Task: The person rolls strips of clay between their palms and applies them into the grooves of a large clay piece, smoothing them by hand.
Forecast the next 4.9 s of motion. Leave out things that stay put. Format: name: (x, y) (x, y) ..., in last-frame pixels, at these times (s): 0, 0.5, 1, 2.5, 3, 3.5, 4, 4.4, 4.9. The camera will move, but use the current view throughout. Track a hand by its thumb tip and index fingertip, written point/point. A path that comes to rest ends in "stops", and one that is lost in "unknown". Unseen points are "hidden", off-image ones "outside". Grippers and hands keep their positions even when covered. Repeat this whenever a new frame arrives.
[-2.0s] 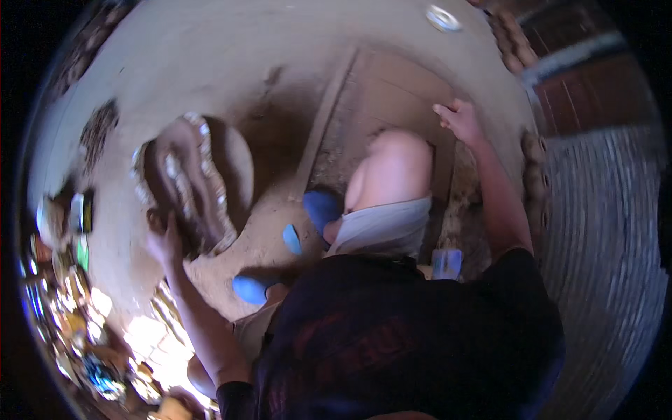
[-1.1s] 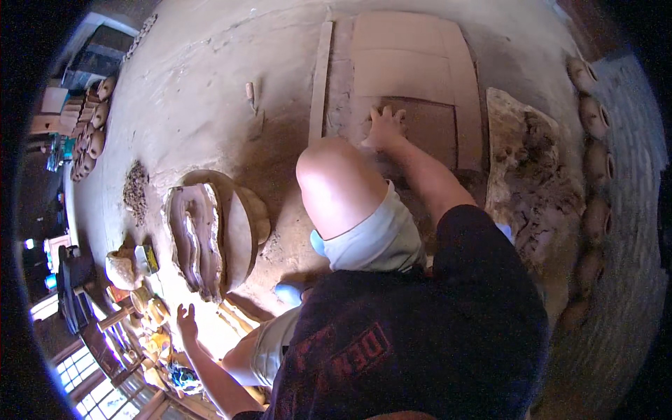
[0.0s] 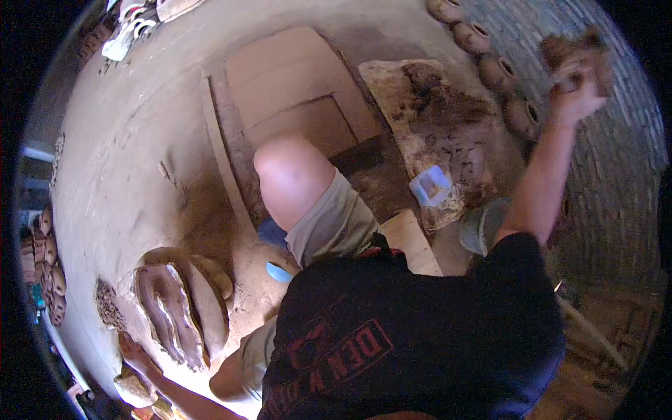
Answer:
lump of soft clay: (575, 59) (484, 99) hidden (168, 329) (192, 364) (181, 369) (185, 354) (179, 348) (185, 352)
left hand: (131, 338)/(122, 332) (131, 314)/(125, 309) (151, 348)/(145, 344) (156, 336)/(145, 294) (175, 383)/(148, 342) (180, 398)/(146, 356) (177, 380)/(160, 348) (175, 368)/(166, 351) (178, 356)/(183, 349)
right hand: (561, 59)/(568, 53) (474, 105)/(500, 101) (474, 96)/(477, 95) (191, 365)/(139, 325) (173, 363)/(147, 339) (164, 363)/(146, 342) (162, 348)/(155, 337) (156, 341)/(157, 333) (189, 346)/(186, 344)

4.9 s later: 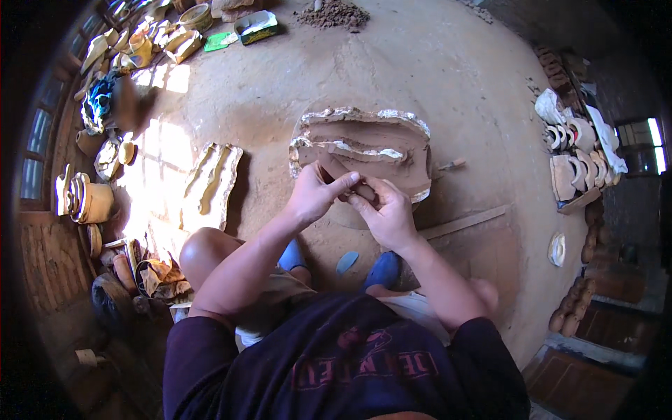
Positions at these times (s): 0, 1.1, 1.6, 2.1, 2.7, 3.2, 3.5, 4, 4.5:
round turntable: (359, 166) (351, 179) (351, 179) (353, 179) (357, 178) (359, 174) (360, 170) (357, 163) (356, 161)
lump of soft clay: (346, 178) (277, 114) (278, 114) (278, 118) (278, 134) (287, 126) (293, 123) (309, 131) (310, 131)
left hand: (352, 171)/(348, 173) (291, 108)/(293, 112) (294, 110)/(293, 114) (295, 114)/(294, 118) (291, 129)/(289, 136) (304, 121)/(304, 128) (311, 121)/(311, 128) (329, 135)/(326, 137) (330, 134)/(326, 135)
right hand: (357, 195)/(356, 186) (363, 143)/(362, 138) (374, 146)/(374, 141) (384, 148)/(385, 146) (394, 148)/(394, 147) (406, 151)/(405, 136) (401, 144)/(398, 124) (389, 138)/(387, 123) (383, 148)/(374, 124)

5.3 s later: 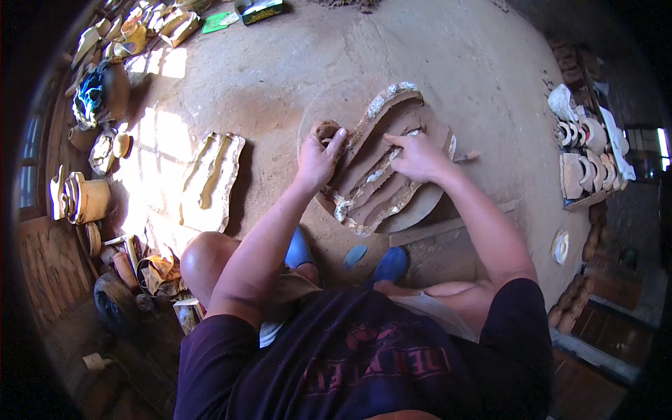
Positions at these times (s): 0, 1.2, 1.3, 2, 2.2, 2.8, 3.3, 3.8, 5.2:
clay-lined plaster mold: (382, 163) (380, 164) (380, 164) (380, 164) (388, 162) (395, 166) (398, 164) (396, 156) (397, 152)
lump of soft clay: (326, 131) (328, 128) (327, 129) (325, 131) (326, 140) (334, 161) (339, 175) (388, 197) (339, 102)
left hand: (342, 132)/(341, 134) (345, 131)/(339, 131) (344, 131)/(339, 131) (343, 134)/(338, 134) (346, 141)/(340, 141) (360, 165)/(352, 167) (360, 169)/(358, 178) (407, 187)/(406, 208) (346, 97)/(342, 90)
right hand: (397, 162)/(387, 135) (410, 140)/(412, 119) (410, 144)/(412, 123) (393, 167)/(387, 134) (381, 184)/(376, 150) (402, 164)/(391, 146) (411, 215)/(395, 199) (405, 216)/(407, 196) (393, 120)/(392, 112)

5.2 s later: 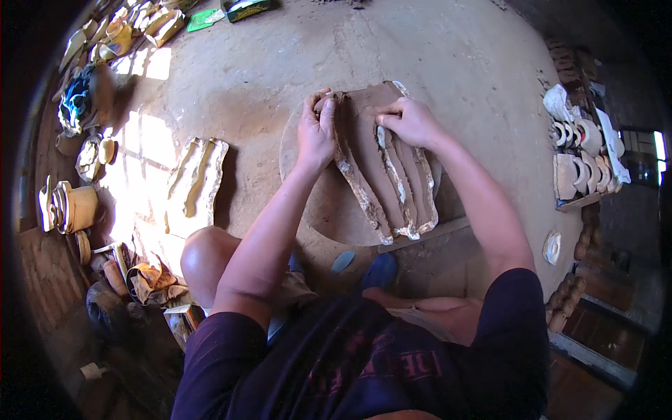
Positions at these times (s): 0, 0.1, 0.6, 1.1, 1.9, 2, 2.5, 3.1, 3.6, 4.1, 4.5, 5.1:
lump of soft clay: (322, 105) (323, 102) (321, 107) (319, 108) (319, 109) (319, 109) (319, 106) (316, 103) (316, 103) (312, 103) (313, 98) (424, 234)
right hand: (381, 124)/(380, 115) (381, 119)/(382, 116) (384, 124)/(394, 118) (387, 137)/(396, 135) (392, 158)/(398, 156) (397, 156)/(401, 155) (406, 172)/(410, 172) (408, 189)/(411, 190) (412, 201)/(414, 199) (412, 214)/(415, 213) (413, 235)/(417, 236) (435, 229)/(444, 215)

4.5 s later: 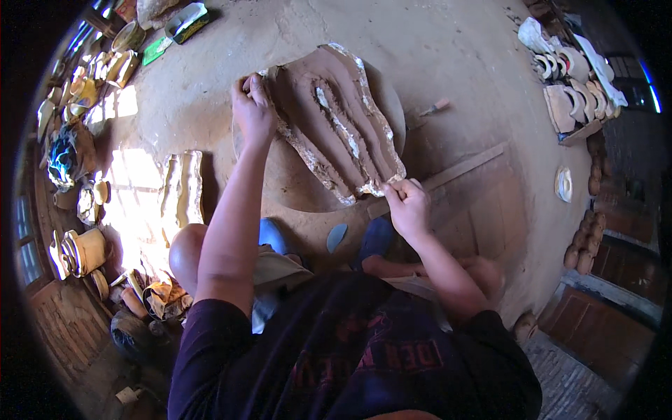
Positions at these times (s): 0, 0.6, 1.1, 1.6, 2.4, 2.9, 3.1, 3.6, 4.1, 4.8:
lump of soft clay: (248, 85) (384, 181) (356, 158) (273, 110) (278, 123) (278, 122) stops
left hand: (256, 76)/(252, 76) (395, 153)/(399, 178) (366, 149)/(368, 156) (282, 107)/(274, 106) (288, 120)/(272, 116) stops
right hand: (387, 189)/(392, 190) (392, 172)/(397, 154) (364, 157)/(370, 151) (351, 89)/(357, 90) (336, 94)/(344, 93) (345, 102)/(353, 103) (347, 112)/(355, 107) (351, 125)/(359, 123) (365, 135)/(372, 140) (370, 155)/(377, 154)

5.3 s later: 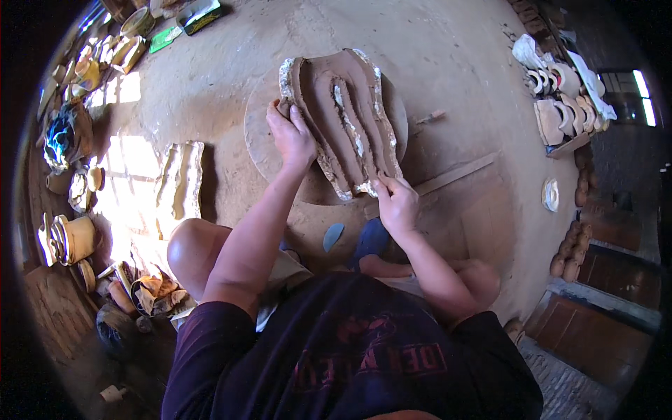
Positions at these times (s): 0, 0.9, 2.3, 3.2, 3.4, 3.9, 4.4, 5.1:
clay-lined plaster mold: (341, 122) (340, 123) (345, 122) (339, 122) (340, 122) (339, 122) (341, 125) (367, 131)
round turntable: (326, 129) (324, 128) (329, 127) (319, 131) (319, 130) (322, 130) (327, 130) (365, 140)
lump of soft clay: (284, 107) (285, 106) (299, 121) (299, 124) (299, 122) (297, 121) (281, 116) (398, 225)
left hand: (293, 107)/(277, 100) (294, 103)/(289, 106) (309, 120)/(293, 113) (309, 124)/(288, 115) (309, 123)/(288, 114) (307, 122)/(287, 112) (291, 115)/(283, 107) (402, 212)/(395, 237)
right hand: (378, 182)/(382, 178) (359, 126)/(362, 125) (379, 127)/(377, 127) (363, 134)/(374, 137) (366, 139)/(378, 143) (373, 158)/(378, 160) (371, 210)/(374, 214) (406, 227)/(416, 208)

